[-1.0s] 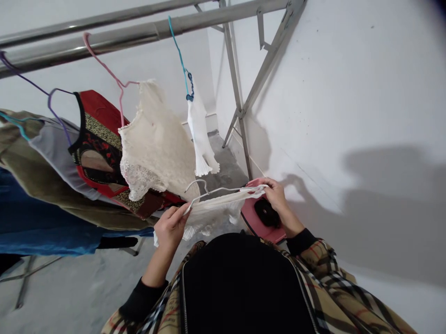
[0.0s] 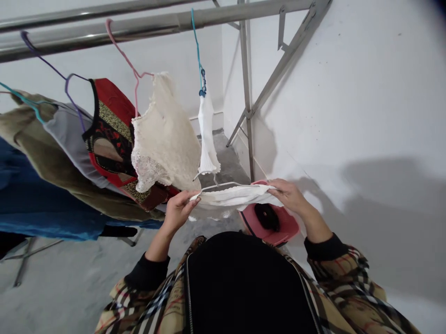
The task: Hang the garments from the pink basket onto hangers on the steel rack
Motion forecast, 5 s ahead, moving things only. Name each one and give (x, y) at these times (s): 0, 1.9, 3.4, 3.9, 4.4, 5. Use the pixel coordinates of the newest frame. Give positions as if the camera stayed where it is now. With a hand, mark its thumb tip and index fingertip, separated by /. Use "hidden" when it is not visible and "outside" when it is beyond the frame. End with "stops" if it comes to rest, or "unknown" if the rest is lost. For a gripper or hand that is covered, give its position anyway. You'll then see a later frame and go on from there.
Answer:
plain white top: (233, 199) hidden (221, 116) stops
white wire hanger: (217, 185) hidden hidden hidden hidden (185, 51)
khaki shirt: (49, 167) (49, 167) (49, 178) (54, 186) (38, 186) (38, 186)
light grey shirt: (72, 141) (72, 141) (72, 141) (72, 141) (42, 177) (73, 171)
left hand: (199, 199)/(201, 194) (199, 226)/(202, 219) (51, 172)/(14, 158) outside (87, 195)/(58, 178) (68, 184)/(73, 172)

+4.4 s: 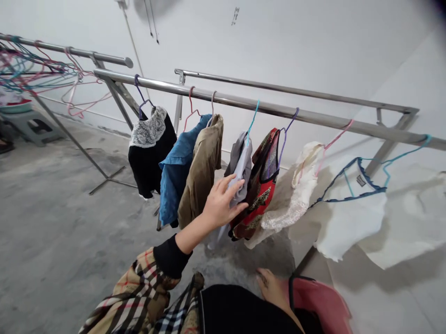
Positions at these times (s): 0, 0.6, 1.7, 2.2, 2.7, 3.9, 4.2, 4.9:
black top with lace collar: (150, 153) (150, 153) (150, 153) (150, 153) (150, 153) (130, 179) (127, 182) (124, 155)
left hand: (243, 203)/(243, 183) (232, 184)/(237, 177) (243, 206)/(239, 193) (197, 233)/(191, 221) (130, 155)/(109, 147) (137, 152)/(141, 156) (140, 160)/(138, 159) (130, 168)/(132, 171)
right hand: (259, 278)/(254, 272) (270, 280)/(264, 274) unknown

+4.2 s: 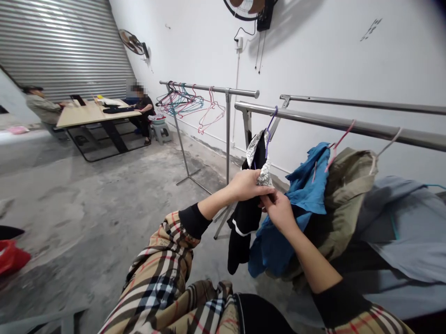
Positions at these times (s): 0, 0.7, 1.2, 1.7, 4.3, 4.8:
black top with lace collar: (248, 206) (250, 178) (251, 182) (254, 183) hidden hidden
left hand: (273, 190)/(265, 185) (254, 193)/(253, 194) (255, 197)/(256, 195) (256, 193)/(255, 196) unknown
right hand: (258, 192)/(260, 195) (257, 191)/(255, 192) (259, 183)/(258, 185) (260, 182)/(259, 186) unknown

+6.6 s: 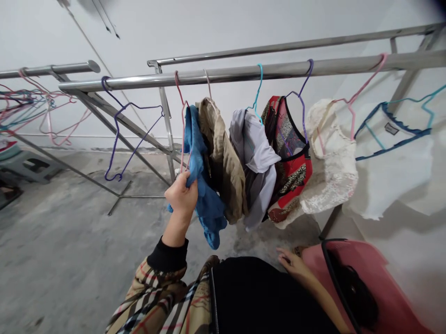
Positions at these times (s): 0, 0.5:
left hand: (193, 177)/(192, 176) (188, 180)/(184, 185)

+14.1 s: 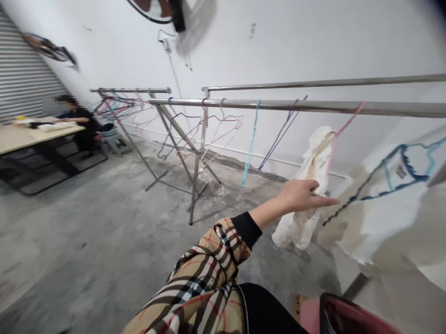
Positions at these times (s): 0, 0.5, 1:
cream lace top: (308, 190) (303, 201) (303, 186)
left hand: (340, 204)/(310, 197) (333, 219)/(318, 194) (312, 218)/(304, 202)

